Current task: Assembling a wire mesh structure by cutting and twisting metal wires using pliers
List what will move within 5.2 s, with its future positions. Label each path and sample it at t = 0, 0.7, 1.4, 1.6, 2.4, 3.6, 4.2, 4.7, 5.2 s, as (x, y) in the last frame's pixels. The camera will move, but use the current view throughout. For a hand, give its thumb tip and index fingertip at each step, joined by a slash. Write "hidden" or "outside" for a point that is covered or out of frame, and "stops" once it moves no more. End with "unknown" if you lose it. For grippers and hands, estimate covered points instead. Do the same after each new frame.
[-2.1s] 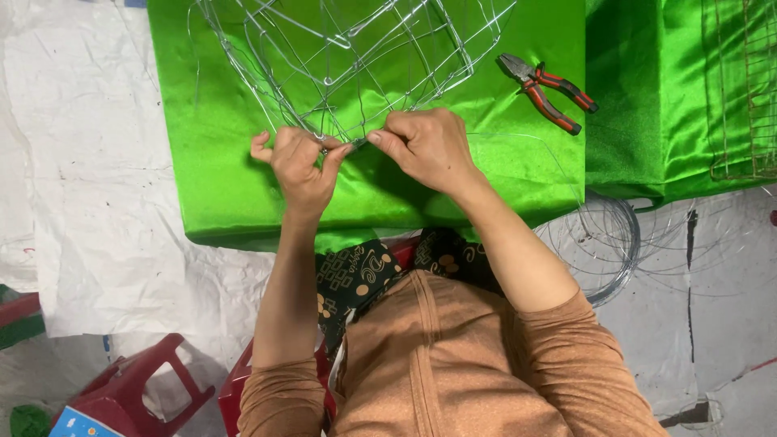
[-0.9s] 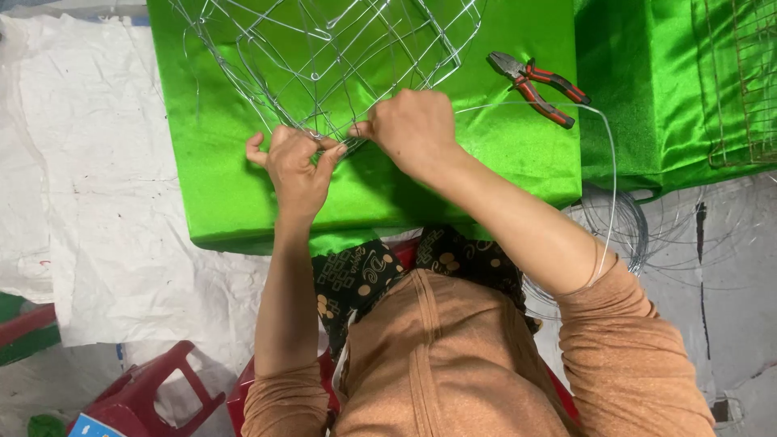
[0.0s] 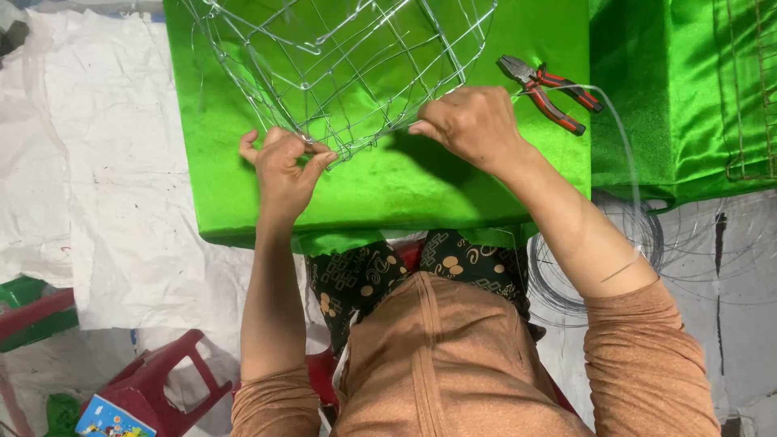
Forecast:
silver wire mesh basket: (338, 63) (343, 72) (364, 64) (355, 64) (344, 66) (346, 49) (346, 49) (319, 27) (335, 28)
long silver wire strand: (607, 100) (599, 99) (592, 101) (592, 149) (566, 168) (501, 193) stops
left hand: (333, 153)/(321, 159) (282, 177)/(275, 172) (389, 123)/(382, 101) (376, 124)/(376, 107) (360, 139)/(354, 122) (190, 158)/(173, 137) (154, 85)/(168, 51) (227, 76)/(225, 51) (247, 91)/(207, 57)
right hand: (411, 131)/(443, 131) (403, 111)/(398, 104) (400, 117)/(395, 103) (408, 120)/(399, 95) (388, 126)/(392, 100) (421, 253)/(409, 247) (540, 55)/(546, 9) (401, 2)/outside (546, 5)/outside

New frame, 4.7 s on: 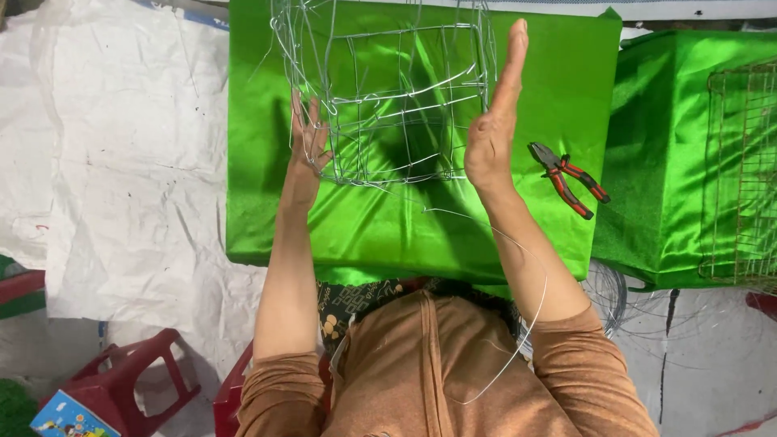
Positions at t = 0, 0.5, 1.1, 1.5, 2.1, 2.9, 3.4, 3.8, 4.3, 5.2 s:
silver wire mesh basket: (386, 91) (398, 92) (394, 96) (412, 160) (412, 160) (412, 160) (412, 160) (412, 160) (412, 160) (416, 151)
long silver wire strand: (520, 246) (520, 246) (520, 246) (520, 246) (520, 246) (520, 246) (520, 266) (553, 255) (566, 222) (557, 262)
left hand: (300, 125)/(292, 93) (308, 134)/(276, 98) (518, 143)/(498, 88) (479, 178)/(478, 153) (415, 209)/(426, 200) (377, 208)/(381, 205) (411, 221)/(414, 211) (372, 189)/(349, 175) (390, 200)/(385, 196) (439, 202)/(446, 196)
right hand: (493, 121)/(526, 38) (592, 125)/(546, 102) (498, 148)/(483, 155) (527, 160)/(508, 148) (554, 186)/(568, 181) (496, 257)/(525, 229) (532, 290)/(517, 263) (559, 272)/(544, 246) (577, 235)/(556, 213) (573, 187)/(586, 192)

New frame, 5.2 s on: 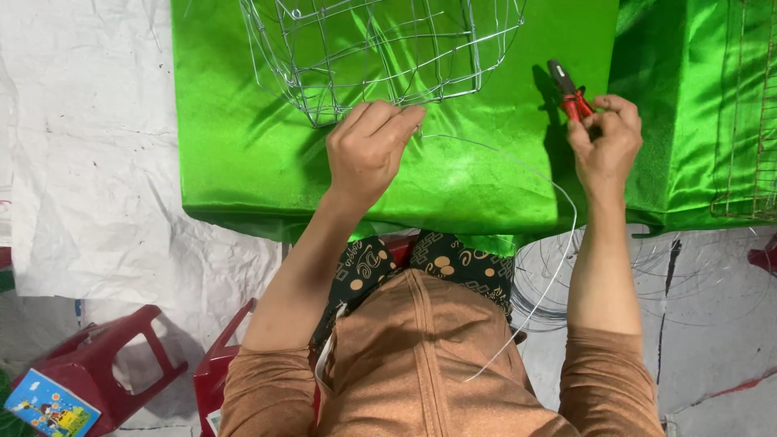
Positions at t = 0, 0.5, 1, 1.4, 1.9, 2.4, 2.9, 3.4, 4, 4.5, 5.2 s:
silver wire mesh basket: (382, 51) (377, 62) (348, 63) (343, 62) (341, 59) (339, 53) (341, 56) (345, 53) stops
red and black pliers: (573, 100) (437, 209) (458, 195) (466, 170) (465, 170) (461, 166) (470, 191) (463, 184) (463, 182) (478, 174) (463, 176)
long silver wire strand: (556, 186) (564, 197) (631, 109) (666, 67) (662, 72) (654, 93) (651, 107) (651, 106) (650, 103) (654, 90) (651, 89)
left hand: (415, 121)/(424, 115) (409, 124)/(422, 116) (446, 117)/(460, 106) (456, 104)/(471, 92) (464, 100)/(466, 90) (458, 111)/(466, 96) (460, 113)/(473, 104) (455, 115)/(468, 108) (454, 116)/(468, 107) (451, 113)/(465, 103) (450, 109)/(466, 100)
right hand: (574, 121)/(588, 124) (424, 253)/(419, 222) (451, 255)/(441, 215) (462, 230)/(446, 183) (452, 215)/(447, 191) (439, 214)/(443, 183) (471, 258)/(466, 224) (471, 248)/(453, 206) (469, 247)/(454, 210) (476, 236)/(477, 213) (474, 243)/(464, 215)

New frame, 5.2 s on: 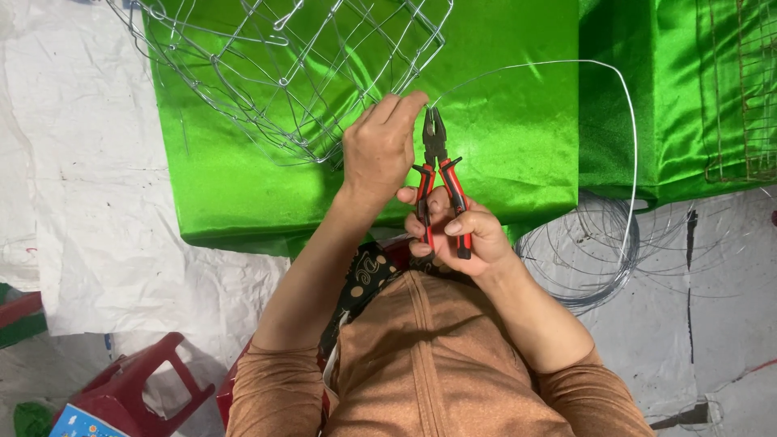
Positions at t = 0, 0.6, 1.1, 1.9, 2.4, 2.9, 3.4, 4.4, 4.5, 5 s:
silver wire mesh basket: (299, 67) (300, 68) (301, 70) (302, 69) (302, 57) (304, 52) (317, 36) (330, 34) stops
red and black pliers: (436, 172) (435, 181) (439, 171) (454, 168) (461, 170) (449, 151) (449, 149) (421, 185) (417, 182) (421, 174)
long silver wire strand: (601, 63) (602, 65) (599, 67) (652, 46) (364, 57) (281, 85) (246, 99) (178, 130) (174, 114) (261, 53)
left hand: (411, 110)/(425, 99) (412, 110)/(428, 98) (413, 110)/(427, 99) (411, 115)/(429, 106) (411, 123)/(428, 115) (411, 123)/(421, 120) (404, 141)/(413, 141) (389, 184)/(395, 182) (385, 181)/(391, 180) (383, 160)/(398, 164)
right hand: (452, 237)/(438, 211) (448, 244)/(437, 221) (453, 235)/(444, 209) (457, 225)/(453, 215) (464, 216)/(453, 195) (458, 171)/(448, 160) (446, 158)/(455, 152) (440, 207)/(421, 201) (433, 198)/(417, 192) (419, 176)/(421, 179)

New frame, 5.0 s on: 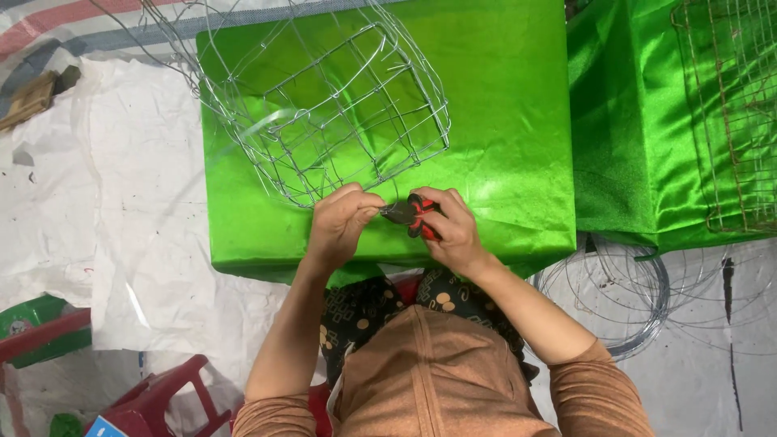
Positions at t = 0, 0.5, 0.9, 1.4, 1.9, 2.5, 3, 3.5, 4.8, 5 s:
silver wire mesh basket: (330, 103) (330, 107) (328, 104) (327, 108) (327, 111) (327, 110) (322, 110) (321, 109) (324, 114) (321, 116)
red and black pliers: (415, 215) (420, 211) (428, 214) (428, 217) (438, 219) (429, 221) (435, 218) (429, 218) (449, 238) (444, 238)
long silver wire strand: (279, 118) (295, 117) (304, 85) (310, 95) (321, 84) (338, 98) (328, 83) (354, 142) (377, 74) (382, 56)
left hand: (373, 203)/(388, 207) (373, 207)/(388, 212) (381, 212)/(395, 211) (382, 213)/(395, 214) (391, 223)/(394, 221) (384, 223)/(392, 224) (379, 220)/(388, 227) (378, 228)/(378, 242) (403, 203)/(415, 200) (406, 201)/(416, 198)
right hand: (413, 217)/(415, 220) (424, 209)/(435, 207) (436, 219)/(435, 213) (431, 221)/(435, 221) (442, 227)/(437, 218) (421, 223)/(430, 224) (437, 220)/(444, 210) (439, 202)/(439, 206) (433, 276)/(429, 250) (427, 275)/(425, 246)

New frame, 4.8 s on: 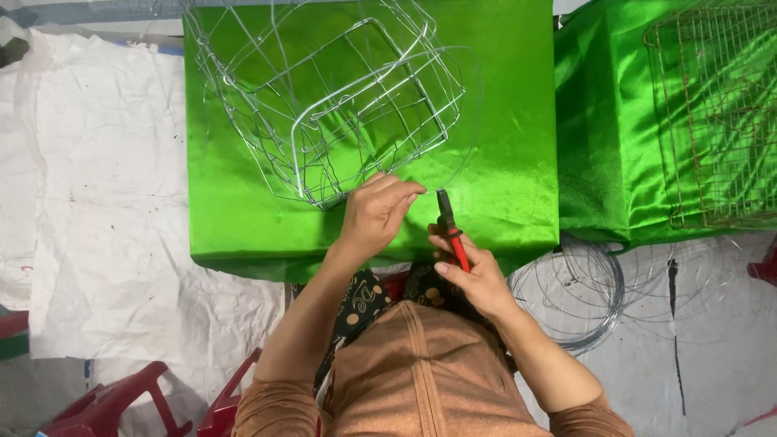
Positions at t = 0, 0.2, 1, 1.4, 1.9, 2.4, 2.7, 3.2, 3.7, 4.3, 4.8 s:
silver wire mesh basket: (338, 100) (334, 102) (332, 108) (333, 110) (332, 115) (335, 112) stops
red and black pliers: (450, 231) (447, 230) (447, 226) (464, 223) (427, 222) (426, 223) (426, 226) (431, 229) (445, 231) (445, 235) (451, 227)
long silver wire strand: (395, 63) (399, 47) (416, 88) (360, 86) (333, 105) (350, 103) (366, 72) (382, 89) (416, 79) (443, 86) (406, 80)
left hand: (413, 193)/(424, 191) (415, 192)/(425, 189) (418, 193)/(423, 190) (417, 204)/(422, 208) (381, 227)/(386, 234) (377, 233)/(376, 244) (378, 229)/(377, 239) (382, 233)/(381, 242) (389, 229)/(387, 236) (406, 232)/(413, 223) (402, 245)/(412, 246)
right hand: (435, 268)/(431, 242) (430, 266)/(428, 238) (435, 257)/(437, 248) (460, 247)/(462, 225) (430, 222)/(432, 214) (426, 213)/(436, 215) (415, 224)/(427, 220) (424, 229)/(436, 223) (437, 235)/(446, 234) (439, 240)/(444, 239) (451, 226)/(456, 214)

